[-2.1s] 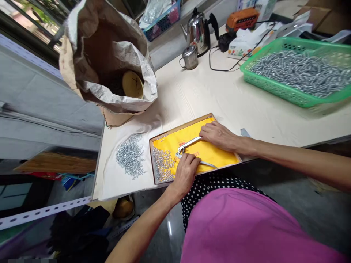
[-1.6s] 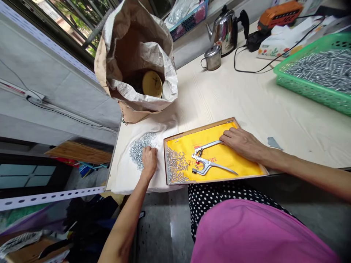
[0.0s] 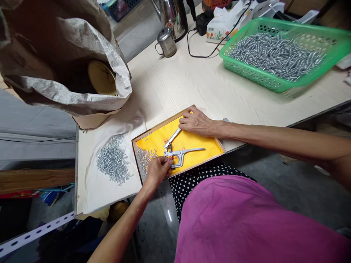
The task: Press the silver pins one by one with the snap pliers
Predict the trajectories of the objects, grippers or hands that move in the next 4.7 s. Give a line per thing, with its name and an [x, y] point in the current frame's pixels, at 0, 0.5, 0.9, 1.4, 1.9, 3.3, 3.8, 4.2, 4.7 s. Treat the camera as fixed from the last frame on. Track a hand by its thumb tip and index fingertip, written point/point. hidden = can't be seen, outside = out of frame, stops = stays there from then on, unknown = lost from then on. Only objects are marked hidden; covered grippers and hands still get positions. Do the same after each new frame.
silver snap pliers: [179, 150] [179, 153] [180, 154] [183, 150] [186, 150] [178, 153] [182, 147] stops
left hand: [173, 161]/[172, 166] [177, 164]/[173, 170] [176, 164]/[173, 170] [188, 155]/[185, 139] [188, 155]/[188, 149] [123, 150]/[125, 150] [176, 157]/[175, 159] [179, 156]/[175, 164] [178, 159]/[176, 165]
right hand: [183, 124]/[184, 127] [183, 133]/[184, 133] [191, 155]/[188, 138] [190, 153]/[187, 139] [190, 153]/[190, 147] [183, 130]/[183, 132] [187, 124]/[186, 126] [187, 124]/[186, 127] [190, 145]/[184, 130]

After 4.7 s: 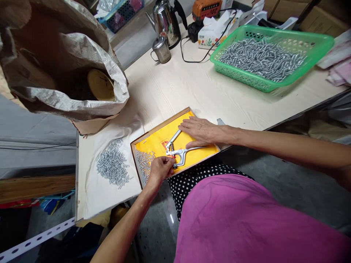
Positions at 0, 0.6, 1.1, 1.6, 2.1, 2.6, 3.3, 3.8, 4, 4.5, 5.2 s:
silver snap pliers: [179, 150] [180, 150] [182, 147] [181, 147] [174, 149] [161, 151] [180, 150] stops
small silver pin: hidden hidden hidden hidden hidden hidden hidden hidden hidden [126, 160] [172, 159]
left hand: [176, 160]/[174, 166] [174, 159]/[174, 166] [187, 152]/[183, 139] [184, 152]/[182, 146] [183, 157]/[186, 154] [171, 161]/[175, 155] [123, 167]/[128, 166] [127, 169]/[130, 170] [127, 167]/[129, 168] [129, 162]/[131, 161] [174, 157]/[172, 164]
right hand: [186, 145]/[181, 132] [189, 150]/[188, 138] [187, 151]/[186, 138] [186, 150]/[187, 143] [181, 131]/[182, 132] [170, 128]/[170, 131] [187, 128]/[187, 131] stops

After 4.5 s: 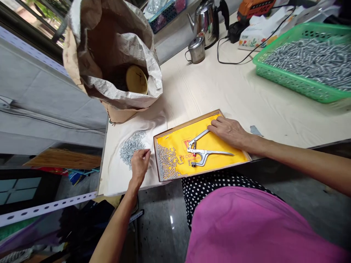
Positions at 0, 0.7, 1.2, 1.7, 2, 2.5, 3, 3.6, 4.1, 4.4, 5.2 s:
silver snap pliers: [202, 150] [202, 149] [202, 153] [201, 153] [201, 152] [203, 148] [200, 148] [194, 152] [198, 147] stops
small silver pin: [149, 150] [194, 158] [195, 163] [194, 164] hidden hidden hidden hidden hidden hidden hidden
left hand: [151, 152]/[152, 152] [197, 156]/[192, 163] [199, 163]/[192, 170] [198, 163]/[192, 170] [198, 162]/[194, 158] [205, 154]/[201, 144] [201, 152]/[197, 144] [191, 164]/[187, 170] [170, 160]/[169, 165] [143, 153]/[146, 150] [190, 158]/[186, 161]
right hand: [214, 128]/[212, 132] [213, 127]/[211, 131] [210, 156]/[203, 136] [210, 160]/[207, 135] [210, 155]/[210, 142] [207, 150]/[207, 142] [204, 154]/[203, 142] [205, 151]/[206, 152] [208, 148]/[209, 151] stops

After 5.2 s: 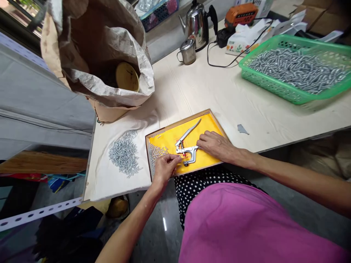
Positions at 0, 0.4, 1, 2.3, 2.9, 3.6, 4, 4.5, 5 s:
left hand: [182, 157]/[179, 160] [190, 155]/[184, 161] [194, 157]/[182, 166] [198, 149]/[196, 141] [191, 148]/[187, 146] [173, 166]/[174, 167] [133, 155]/[135, 158] [135, 154]/[136, 155] [135, 155]/[137, 155]

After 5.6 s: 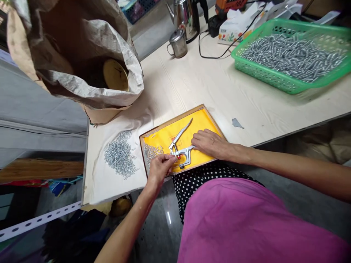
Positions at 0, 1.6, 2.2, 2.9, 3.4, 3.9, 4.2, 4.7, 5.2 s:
silver snap pliers: [183, 148] [185, 149] [185, 149] [190, 147] [194, 148] [173, 148] [159, 148] [181, 148] [187, 151]
left hand: [177, 157]/[173, 160] [186, 160]/[181, 166] [185, 160]/[181, 167] [194, 155]/[190, 140] [197, 148]/[195, 149] [174, 154]/[177, 148] [166, 159]/[167, 158] [195, 155]/[194, 156] [135, 143]/[134, 147]
right hand: [193, 146]/[195, 146] [188, 129]/[185, 131] [194, 147]/[187, 130] [198, 151]/[197, 139] [198, 147]/[199, 148] [178, 152]/[178, 142] [172, 135]/[176, 133] [193, 125]/[192, 128] [194, 127]/[193, 129]

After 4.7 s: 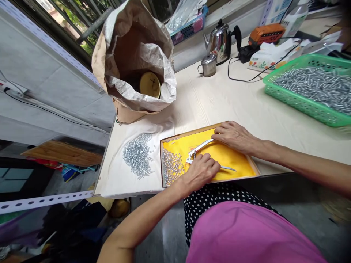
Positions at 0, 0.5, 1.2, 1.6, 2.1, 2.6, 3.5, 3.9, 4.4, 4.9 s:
silver snap pliers: [202, 158] [206, 163] [206, 162] [206, 162] [207, 162] [206, 162] [210, 155] [203, 155] [191, 157] [204, 160]
left hand: [217, 168]/[214, 169] [155, 145]/[152, 148] [201, 167]/[195, 171] [201, 170]/[197, 174] [198, 171]/[197, 176] [197, 172]/[195, 178] [213, 158]/[211, 157] [214, 162]/[214, 163] [206, 174]/[208, 171] [152, 153]/[154, 156]
right hand: [217, 138]/[215, 141] [217, 140]/[215, 142] [217, 140]/[216, 141] [217, 140]/[216, 141] [219, 166]/[214, 143] [222, 166]/[221, 150] [212, 154]/[214, 155] [215, 147]/[217, 146] [207, 142]/[208, 145] [219, 142]/[221, 143]

